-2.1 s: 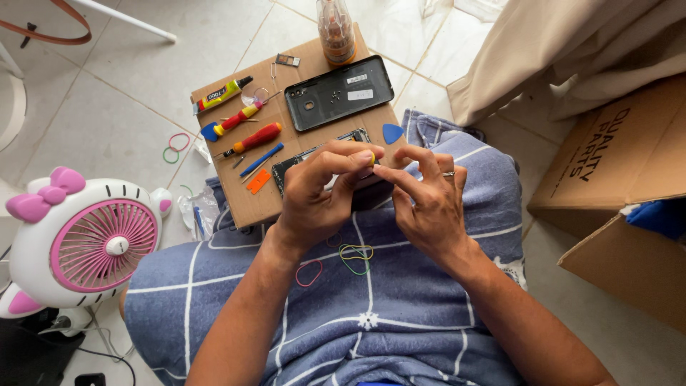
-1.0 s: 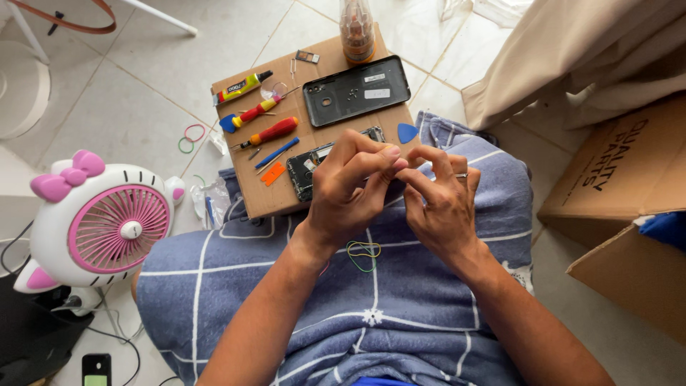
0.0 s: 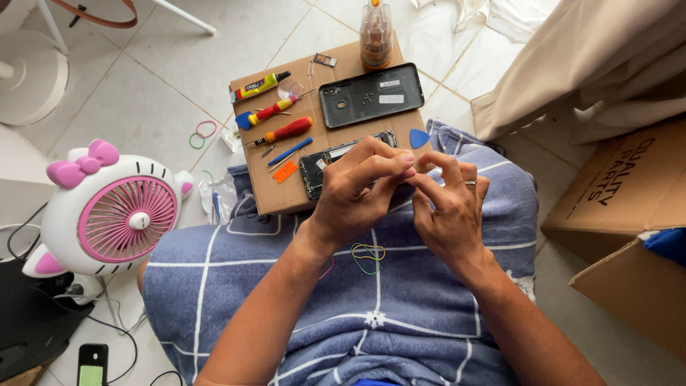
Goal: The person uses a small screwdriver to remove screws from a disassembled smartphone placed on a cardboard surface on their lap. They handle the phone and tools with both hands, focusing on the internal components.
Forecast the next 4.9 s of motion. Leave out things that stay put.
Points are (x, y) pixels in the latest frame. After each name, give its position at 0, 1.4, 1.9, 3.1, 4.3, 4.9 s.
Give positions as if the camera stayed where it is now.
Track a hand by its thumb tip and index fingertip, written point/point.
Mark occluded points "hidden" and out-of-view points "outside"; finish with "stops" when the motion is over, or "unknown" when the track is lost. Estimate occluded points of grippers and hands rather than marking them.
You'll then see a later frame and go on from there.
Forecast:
red and yellow precision screwdriver: (408, 170) (397, 167) (334, 85) (353, 128) (354, 120) (362, 117)
left hand: (409, 171)/(410, 159) (401, 174)/(392, 154) (349, 87)/(325, 82) (363, 123)/(330, 110) (362, 114)/(330, 107) (375, 119)/(344, 103)

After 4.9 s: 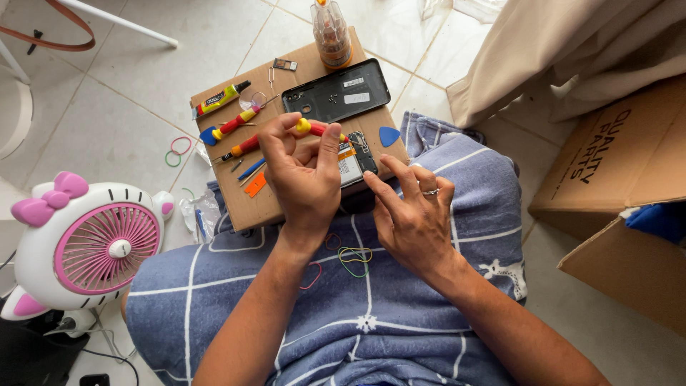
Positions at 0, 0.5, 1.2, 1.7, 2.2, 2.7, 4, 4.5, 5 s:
red and yellow precision screwdriver: (320, 129) (345, 127) (364, 129) (360, 124) (362, 127) (364, 120) (359, 126) stops
left hand: (334, 129)/(300, 116) (363, 134)/(337, 111) (369, 129)/(375, 106) (375, 134)/(359, 115) (373, 127)/(360, 121) (366, 130)/(359, 115) (374, 133)/(361, 115) (377, 131)/(366, 116) (379, 132)/(366, 120)

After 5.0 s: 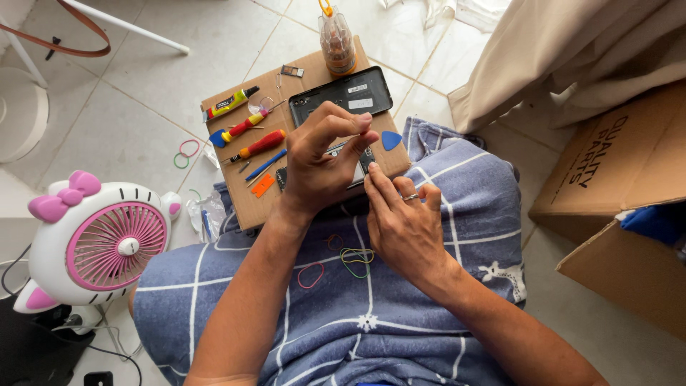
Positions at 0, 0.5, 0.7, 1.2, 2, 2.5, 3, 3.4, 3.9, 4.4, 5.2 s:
red and yellow precision screwdriver: (366, 129) (364, 129) (364, 129) (365, 133) (291, 82) (306, 84) (304, 115) (321, 128) (339, 139) (348, 144) (355, 148)
left hand: (379, 133)/(367, 121) (376, 134)/(365, 124) (377, 134)/(364, 125) (377, 136)/(365, 126) (298, 77)/(271, 69) (315, 80)/(291, 71) (312, 115)/(281, 100) (331, 132)/(303, 115) (350, 142)/(323, 123) (361, 149)/(333, 128) (367, 154)/(344, 131)

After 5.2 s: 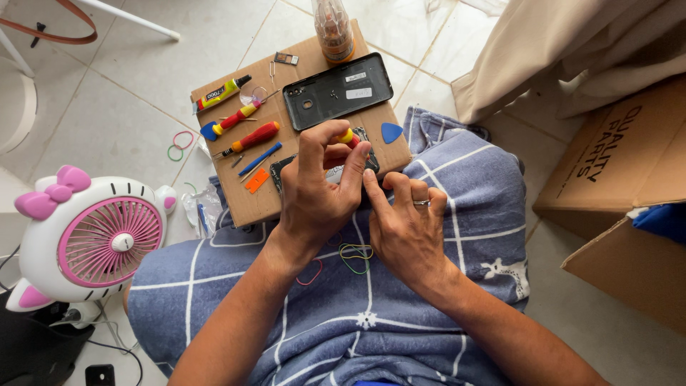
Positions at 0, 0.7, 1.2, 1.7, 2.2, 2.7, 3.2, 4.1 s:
red and yellow precision screwdriver: (354, 142) (361, 143) (381, 162) (382, 146) (381, 149) (371, 155) (378, 151) (375, 150)
left hand: (367, 148)/(342, 125) (375, 150)/(354, 126) (387, 166)/(389, 149) (383, 157)/(380, 147) (383, 165)/(376, 152) (385, 156)/(376, 146) (380, 156)/(377, 145) (377, 161)/(374, 148)

